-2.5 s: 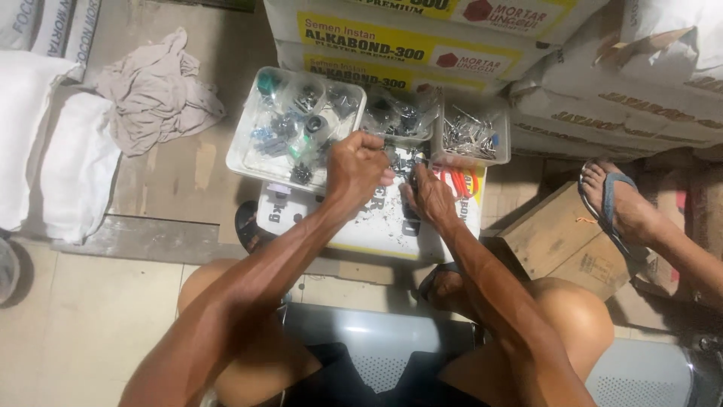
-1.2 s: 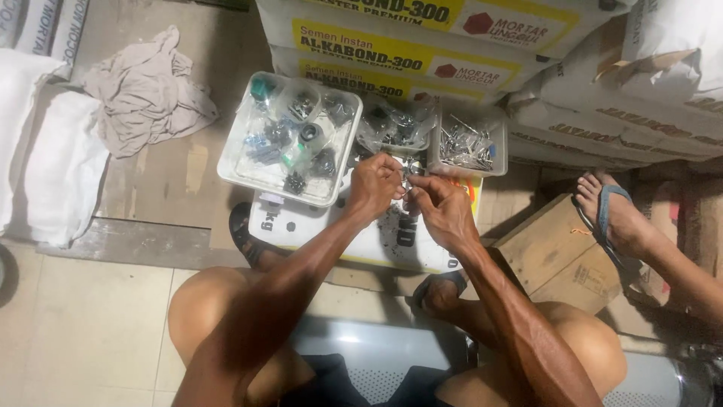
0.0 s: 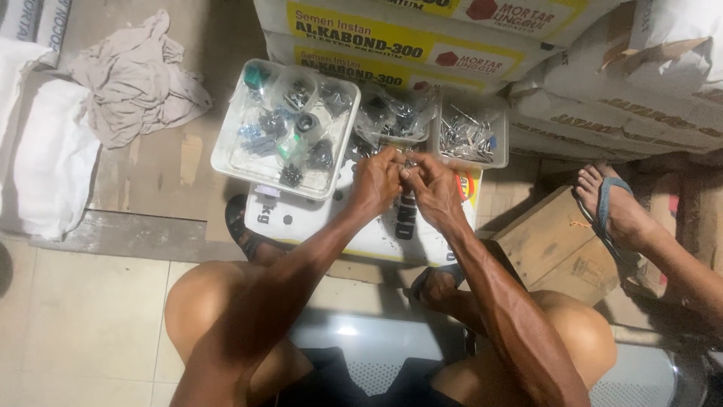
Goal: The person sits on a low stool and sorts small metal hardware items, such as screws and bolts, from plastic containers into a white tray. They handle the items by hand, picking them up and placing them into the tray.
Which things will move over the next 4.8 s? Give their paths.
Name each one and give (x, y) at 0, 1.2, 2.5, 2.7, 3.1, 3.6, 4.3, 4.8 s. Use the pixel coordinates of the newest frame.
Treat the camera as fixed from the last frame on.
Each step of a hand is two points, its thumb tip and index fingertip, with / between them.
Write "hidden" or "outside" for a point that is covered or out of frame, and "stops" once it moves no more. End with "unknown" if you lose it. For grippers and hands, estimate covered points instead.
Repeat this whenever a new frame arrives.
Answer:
small metal fastener: hidden hidden (396, 164) (402, 164) (403, 169) (411, 159) hidden hidden
left hand: (395, 167)/(404, 165) (373, 143)/(381, 142) (385, 173)/(396, 170) (391, 174)/(402, 179) (394, 175)/(395, 188) (411, 163)/(412, 151) (386, 161)/(385, 159) (384, 181)/(385, 176)
right hand: (405, 171)/(403, 155) (391, 187)/(390, 183) (405, 168)/(399, 160) (412, 160)/(411, 152) (409, 169)/(410, 166) (414, 162)/(418, 159) (426, 194)/(425, 187) (422, 192)/(421, 187)

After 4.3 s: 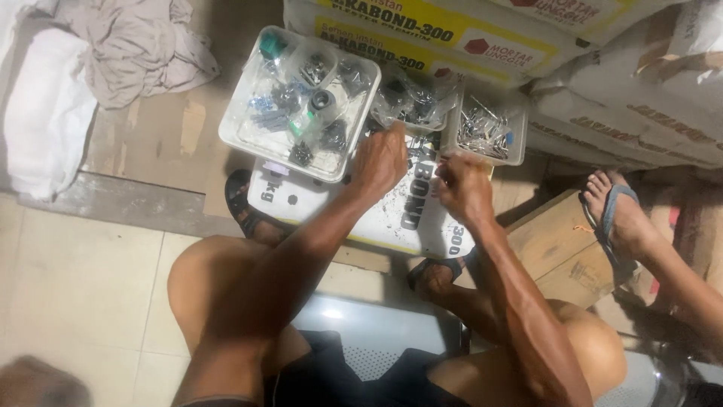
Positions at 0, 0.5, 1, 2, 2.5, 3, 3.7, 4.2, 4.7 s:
left hand: (404, 147)/(402, 145) (398, 167)/(399, 162) (388, 167)/(387, 162) (415, 162)/(416, 166) (411, 160)/(411, 161) (387, 152)/(386, 152) (386, 152)/(393, 152) (410, 161)/(415, 165) (406, 169)/(409, 175)
right hand: (439, 185)/(438, 178) (432, 182)/(431, 177) (408, 174)/(415, 167) (437, 165)/(433, 164) (420, 174)/(423, 165) (431, 187)/(429, 183) (399, 183)/(400, 177) (439, 162)/(441, 150) (421, 171)/(419, 162)

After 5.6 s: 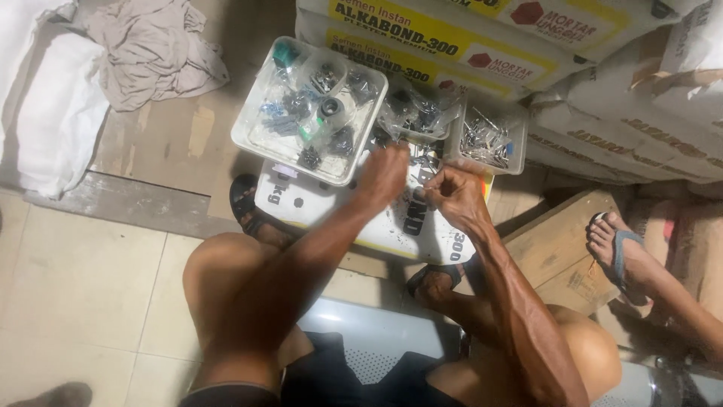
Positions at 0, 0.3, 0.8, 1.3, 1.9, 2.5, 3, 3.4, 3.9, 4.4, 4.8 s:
small metal fastener: hidden hidden hidden (416, 166) (432, 163) (427, 168) (424, 171) hidden hidden hidden hidden
left hand: (396, 166)/(397, 160) (391, 157)/(390, 152) (396, 147)/(396, 148) (400, 158)/(411, 153) (416, 167)/(413, 173) (418, 168)/(416, 175) (415, 171)/(412, 174) (397, 152)/(395, 151) (399, 146)/(401, 137) (387, 146)/(388, 143) (403, 163)/(409, 162)
right hand: (427, 194)/(425, 187) (435, 195)/(434, 190) (416, 178)/(418, 155) (422, 175)/(419, 166) (443, 166)/(440, 160) (431, 171)/(430, 169) (423, 180)/(428, 170) (435, 187)/(434, 182) (431, 189)/(430, 182) (422, 173)/(420, 161) (427, 169)/(424, 157)

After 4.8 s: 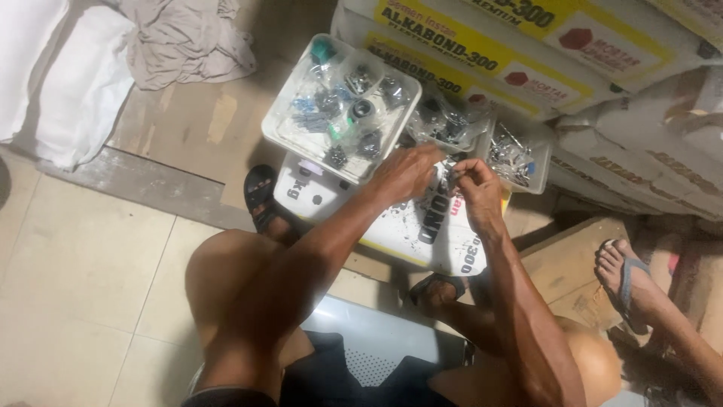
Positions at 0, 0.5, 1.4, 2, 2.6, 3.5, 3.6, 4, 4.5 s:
left hand: (434, 171)/(440, 170) (441, 172)/(449, 175) (422, 163)/(421, 157) (427, 150)/(424, 146) (425, 158)/(422, 157) (438, 174)/(431, 184) (437, 177)/(429, 185) (451, 161)/(452, 148) (459, 175)/(450, 174)
right hand: (455, 178)/(452, 167) (462, 181)/(461, 173) (444, 189)/(449, 180) (431, 180)/(434, 165) (434, 186)/(436, 176) (467, 170)/(464, 166) (462, 175)/(460, 174) (459, 165)/(463, 168) (460, 168)/(461, 167)

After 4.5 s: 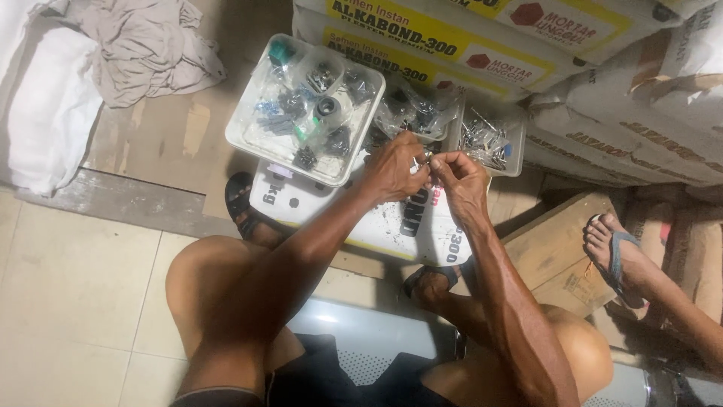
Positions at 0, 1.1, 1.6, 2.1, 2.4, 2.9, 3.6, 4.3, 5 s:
small metal fastener: hidden hidden (414, 158) (427, 162) (415, 178) (424, 161) hidden hidden hidden
left hand: (428, 166)/(421, 165) (390, 149)/(388, 149) (402, 159)/(409, 156) (408, 169)/(408, 174) (402, 179)/(401, 186) (424, 161)/(416, 151) (392, 155)/(394, 149) (391, 139)/(390, 141) (398, 156)/(400, 151)
right hand: (427, 159)/(428, 158) (406, 171)/(406, 153) (418, 167)/(414, 155) (438, 173)/(435, 163) (420, 185)/(419, 176) (426, 169)/(425, 158) (433, 184)/(433, 180) (408, 168)/(409, 143) (415, 173)/(421, 161)

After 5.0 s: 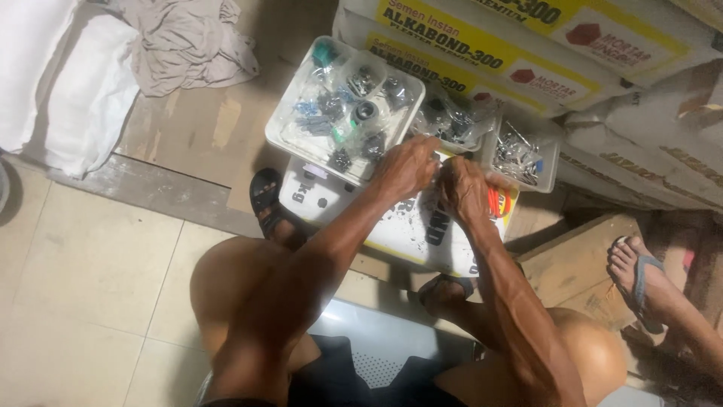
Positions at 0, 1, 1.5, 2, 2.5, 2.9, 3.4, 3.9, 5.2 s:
small metal fastener: hidden hidden hidden hidden hidden (486, 174) (465, 173) (473, 162) hidden
left hand: (435, 164)/(437, 159) (455, 167)/(449, 168) (434, 148)/(438, 150) (429, 145)/(427, 148) (435, 152)/(438, 157) (469, 174)/(471, 180) (447, 172)/(449, 181) (464, 162)/(462, 158) (438, 150)/(437, 150)
right hand: (444, 182)/(451, 170) (459, 180)/(465, 171) (466, 191)/(467, 185) (422, 187)/(423, 184) (427, 189)/(432, 185) (504, 181)/(502, 161) (475, 184)/(475, 175) (472, 169)/(478, 161) (411, 185)/(417, 187)

